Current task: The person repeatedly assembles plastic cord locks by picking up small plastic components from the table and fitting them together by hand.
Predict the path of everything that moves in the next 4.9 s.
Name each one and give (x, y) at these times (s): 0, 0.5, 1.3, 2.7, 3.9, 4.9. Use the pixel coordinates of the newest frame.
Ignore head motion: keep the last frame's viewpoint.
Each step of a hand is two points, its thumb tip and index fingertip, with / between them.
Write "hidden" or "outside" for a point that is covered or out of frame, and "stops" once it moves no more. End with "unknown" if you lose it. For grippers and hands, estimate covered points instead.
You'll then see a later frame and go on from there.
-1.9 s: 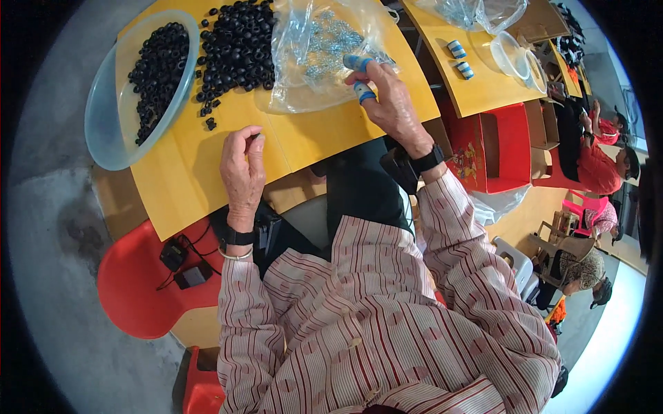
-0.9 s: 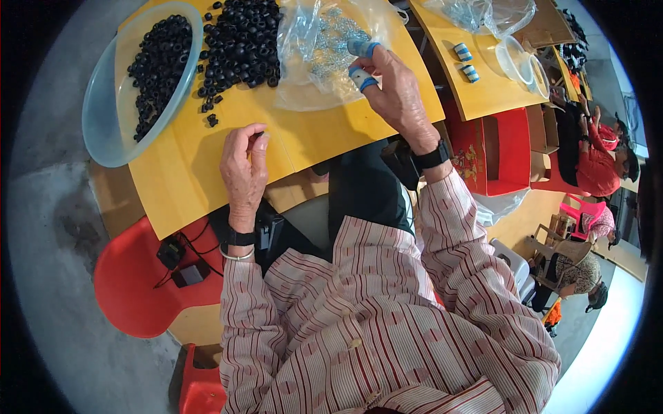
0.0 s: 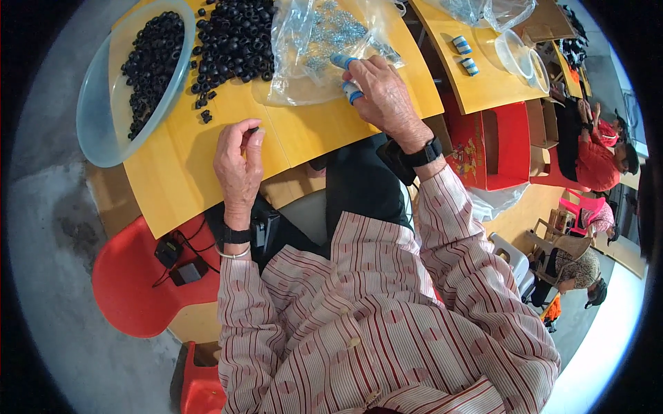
black plastic cord lock body: (253, 130) (249, 130) (241, 127) (270, 160) (228, 154) (229, 153)
left hand: (258, 132)/(255, 124) (245, 131)/(249, 124) (244, 132)/(241, 119) (272, 167)/(269, 151) (236, 158)/(227, 149) (236, 157)/(226, 149)
right hand: (361, 90)/(352, 76) (360, 90)/(352, 76) (313, 108)/(312, 80) (292, 163)/(264, 133) (256, 121)/(233, 112) (273, 121)/(252, 109)

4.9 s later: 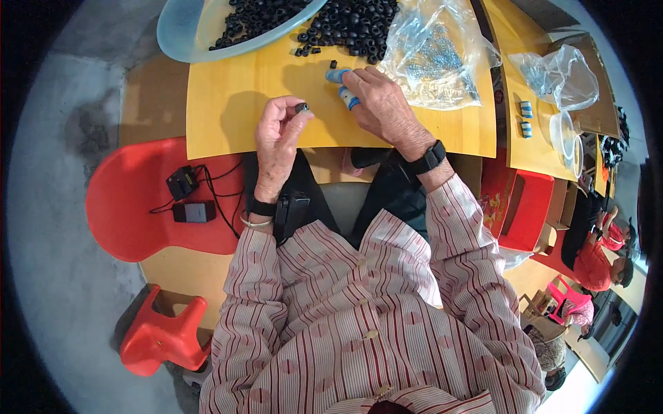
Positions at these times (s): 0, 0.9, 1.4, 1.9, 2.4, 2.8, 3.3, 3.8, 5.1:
black plastic cord lock body: (301, 108) (320, 102) (336, 108) (342, 109) (337, 107) (344, 112) (351, 122) (364, 148) (372, 172)
small metal spring: (305, 107) (322, 100) hidden hidden hidden hidden (351, 119) (366, 147) hidden
black plastic cord lock plunger: hidden hidden hidden (352, 123) (349, 123) (356, 129) (365, 138) (387, 157) (385, 178)
left hand: (307, 114)/(301, 103) (325, 108)/(317, 97) (340, 114)/(335, 103) (345, 114)/(341, 104) (338, 114)/(333, 102) (343, 118)/(339, 108) (354, 131)/(346, 117) (366, 158)/(359, 139) (363, 176)/(365, 167)
right hand: (354, 99)/(340, 79) (342, 119)/(342, 95) (361, 134)/(366, 113) (360, 135)/(367, 115) (365, 142)/(373, 120) (373, 152)/(373, 126) (377, 156)/(379, 121) (391, 169)/(403, 135) (392, 185)/(402, 157)

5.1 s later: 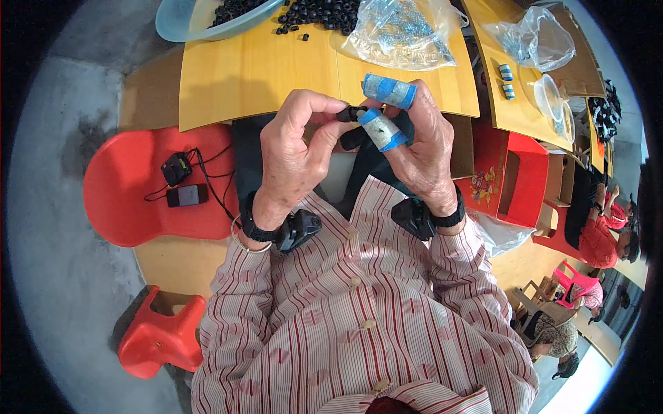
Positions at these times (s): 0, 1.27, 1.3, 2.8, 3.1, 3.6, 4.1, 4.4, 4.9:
left hand: (337, 120)/(336, 107) (340, 129)/(350, 120) (340, 129)/(350, 119) (342, 153)/(360, 142) (337, 158)/(360, 146) (329, 161)/(353, 147) (331, 169)/(355, 153) (326, 172)/(353, 156) (323, 166)/(348, 149)
right hand: (366, 123)/(368, 87) (365, 128)/(366, 94) (364, 128)/(366, 95) (350, 180)/(343, 157) (346, 183)/(335, 153) (341, 182)/(336, 158) (347, 179)/(344, 162) (341, 194)/(334, 161) (338, 181)/(334, 157)

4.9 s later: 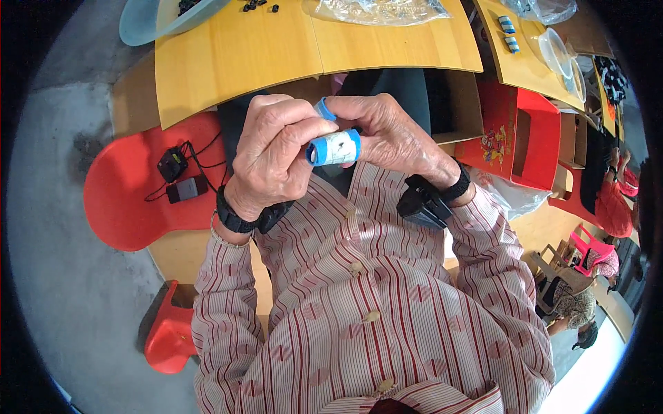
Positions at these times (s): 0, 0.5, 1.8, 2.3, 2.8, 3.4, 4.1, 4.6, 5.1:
left hand: (303, 144)/(325, 122) (307, 129)/(324, 114) (390, 154)/(349, 86) (384, 155)/(339, 90) (371, 149)/(335, 88) (307, 132)/(325, 98) (307, 129)/(333, 114) (315, 134)/(342, 116) (310, 136)/(338, 115)
right hand: (319, 160)/(315, 133) (317, 141)/(306, 123) (333, 172)/(346, 130) (322, 171)/(338, 135) (322, 166)/(333, 132) (320, 166)/(310, 121) (322, 166)/(314, 124) (323, 159)/(317, 121) (318, 166)/(304, 110)

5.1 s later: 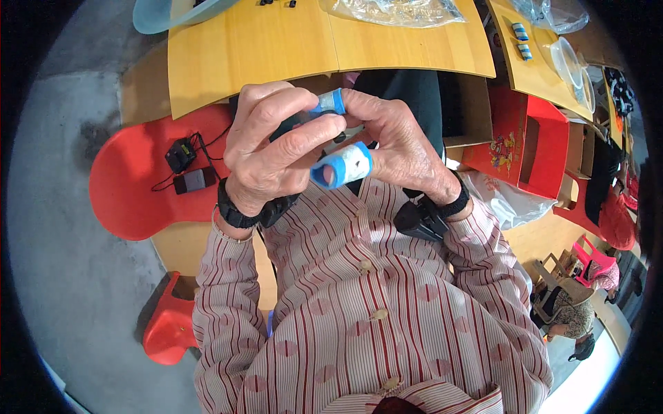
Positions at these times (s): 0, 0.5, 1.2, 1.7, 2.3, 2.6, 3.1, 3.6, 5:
black plastic cord lock body: hidden hidden hidden hidden (324, 132) (324, 140) (320, 144) (312, 151) hidden
left hand: (314, 138)/(341, 118) (322, 143)/(336, 123) (313, 136)/(329, 123) (312, 134)/(333, 121) (385, 169)/(338, 93) (368, 150)/(344, 103) (366, 154)/(350, 106) (353, 153)/(344, 115) (315, 155)/(342, 131)
right hand: (320, 168)/(308, 110) (320, 170)/(319, 126) (323, 169)/(327, 135) (323, 169)/(315, 127) (326, 167)/(333, 132) (326, 166)/(334, 137) (328, 165)/(333, 143) (322, 166)/(326, 147) (326, 176)/(309, 144)

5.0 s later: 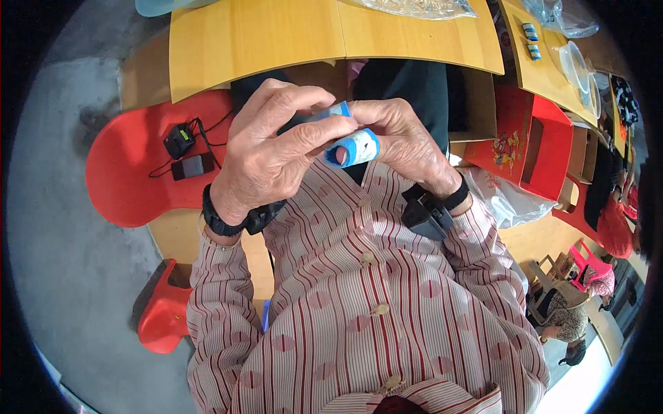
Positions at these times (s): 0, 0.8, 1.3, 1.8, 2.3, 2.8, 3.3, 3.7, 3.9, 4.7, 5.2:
black plastic cord lock body: hidden (340, 117) (323, 61) (339, 49) (344, 51) (340, 48) (341, 48) (343, 54) (343, 51) (363, 71) (371, 79)
left hand: (323, 142)/(353, 118) (325, 127)/(335, 104) (320, 79)/(329, 58) (330, 62)/(345, 51) (346, 64)/(354, 39) (343, 59)/(343, 42) (336, 57)/(341, 49) (338, 62)/(344, 52) (336, 62)/(340, 53) (348, 75)/(359, 59) (351, 89)/(367, 68)
right hand: (334, 163)/(317, 130) (373, 108)/(328, 126) (372, 77)/(347, 78) (357, 44)/(341, 9) (359, 45)/(351, 11) (363, 43)/(351, 16) (358, 56)/(344, 23) (363, 61)/(349, 34) (360, 62)/(350, 30) (355, 99)/(349, 72) (353, 118)/(354, 81)

